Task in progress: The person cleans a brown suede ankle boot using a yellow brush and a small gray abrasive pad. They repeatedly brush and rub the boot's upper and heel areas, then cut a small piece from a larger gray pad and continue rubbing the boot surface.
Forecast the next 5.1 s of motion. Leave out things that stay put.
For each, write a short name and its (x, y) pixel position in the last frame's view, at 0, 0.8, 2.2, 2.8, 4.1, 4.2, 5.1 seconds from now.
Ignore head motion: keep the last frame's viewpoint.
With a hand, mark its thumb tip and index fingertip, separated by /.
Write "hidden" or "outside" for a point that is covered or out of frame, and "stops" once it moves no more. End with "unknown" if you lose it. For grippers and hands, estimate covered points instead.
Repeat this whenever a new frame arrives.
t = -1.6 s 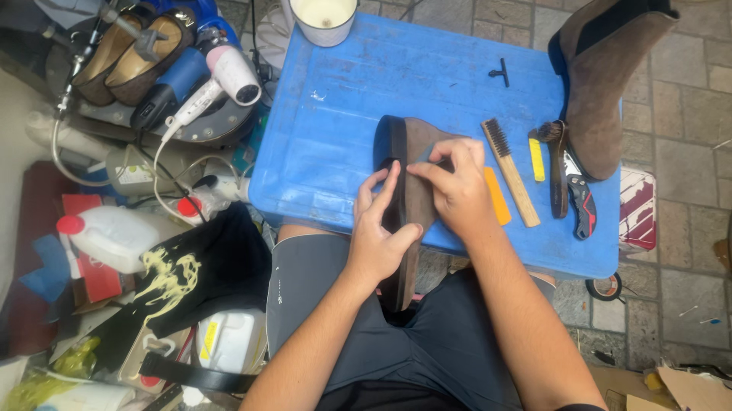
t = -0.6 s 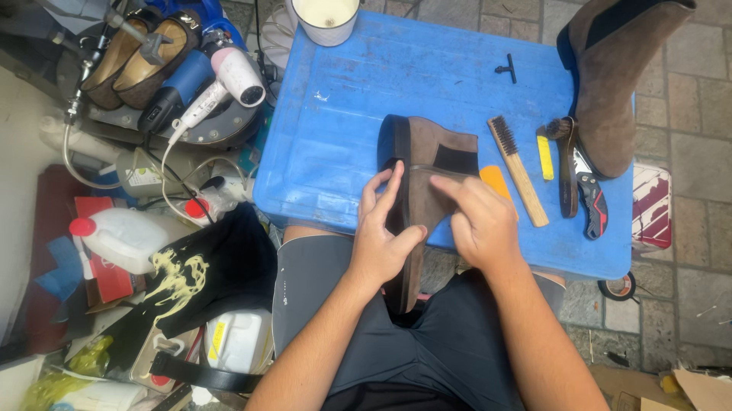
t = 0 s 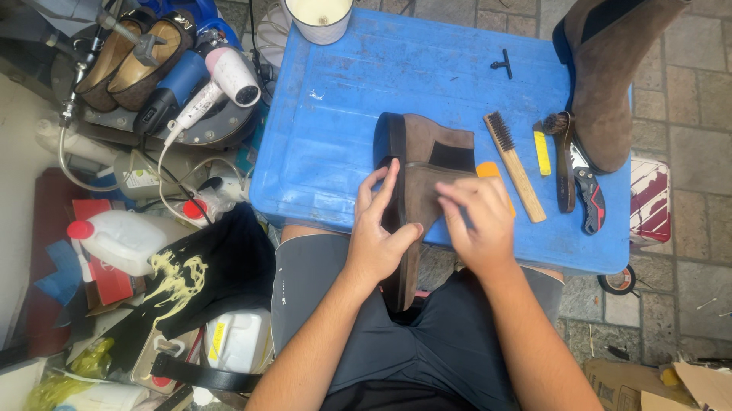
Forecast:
small gray abrasive pad: (448, 191) (426, 186) (456, 173) (451, 173) (457, 171) (450, 177) (423, 174)
left hand: (419, 230)/(395, 161) (419, 230)/(396, 160) (418, 231)/(396, 161) (417, 226)/(393, 161) (396, 208)/(379, 160) stops
right hand: (442, 201)/(441, 184) (433, 205)/(417, 192) (442, 198)/(441, 180) (449, 194)/(446, 174) (449, 190)/(447, 172) (446, 194)/(443, 178) (421, 195)/(415, 179)

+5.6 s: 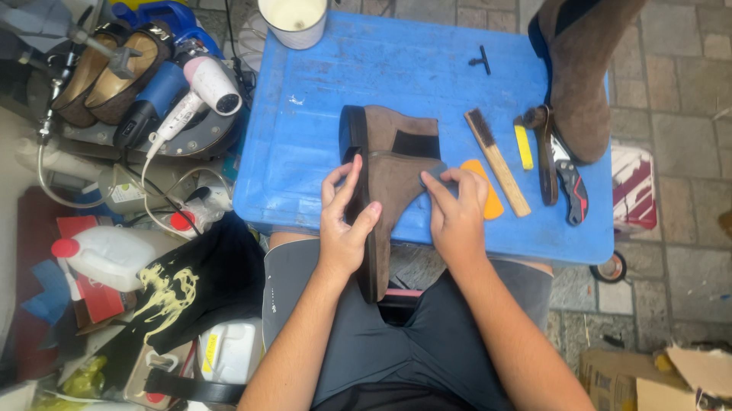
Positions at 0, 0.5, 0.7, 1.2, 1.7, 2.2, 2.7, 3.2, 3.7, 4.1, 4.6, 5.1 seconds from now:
small gray abrasive pad: (433, 171) (423, 178) (426, 175) (429, 171) (432, 169) (434, 170) (434, 167) (435, 164) (407, 199) (436, 255) (414, 223) (397, 206)
left hand: (378, 206)/(358, 159) (377, 206)/(357, 159) (377, 207)/(356, 160) (377, 208)/(357, 161) (378, 209)/(357, 161) (378, 208)/(358, 160) (360, 201)/(347, 157) (381, 207)/(359, 156) (382, 207)/(360, 156) (341, 199)/(338, 151) (359, 202)/(351, 154) (363, 206)/(354, 155)
right hand: (429, 197)/(420, 177) (426, 193)/(419, 180) (425, 193)/(419, 179) (425, 192)/(418, 178) (425, 190)/(418, 176) (430, 188)/(424, 174) (430, 224)/(425, 212) (437, 172)/(437, 160) (411, 209)/(406, 198) (437, 256)/(425, 250) (418, 229)/(413, 216) (390, 215)/(393, 210)

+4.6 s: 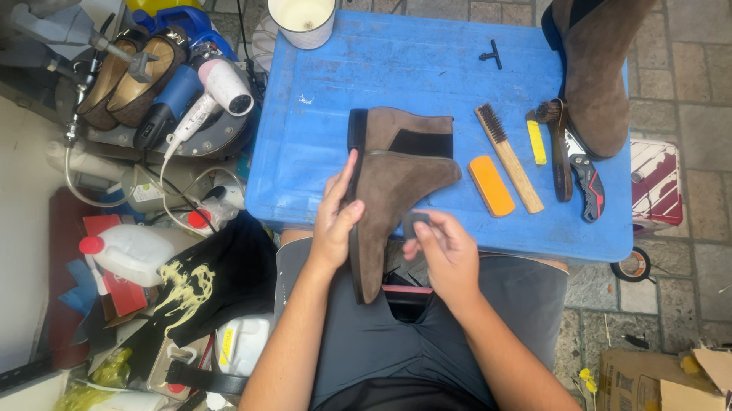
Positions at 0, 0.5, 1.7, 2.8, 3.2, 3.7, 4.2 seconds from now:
brown suede ankle boot: (390, 182) (391, 181) (393, 182) (380, 188) (381, 189) (373, 183) (373, 183)
small gray abrasive pad: (414, 224) (397, 207) (457, 168) (421, 193) (448, 174) (452, 173) (445, 178)
left hand: (358, 203)/(351, 155) (362, 207)/(353, 156) (378, 213)/(360, 156) (367, 216)/(349, 159) (364, 217)/(348, 160) (348, 210)/(342, 156) (352, 207)/(347, 152)
right hand: (418, 230)/(414, 216) (390, 216)/(393, 211) (445, 174)/(458, 189) (413, 194)/(427, 214) (440, 178)/(451, 191) (444, 176)/(452, 193) (440, 179)/(446, 195)

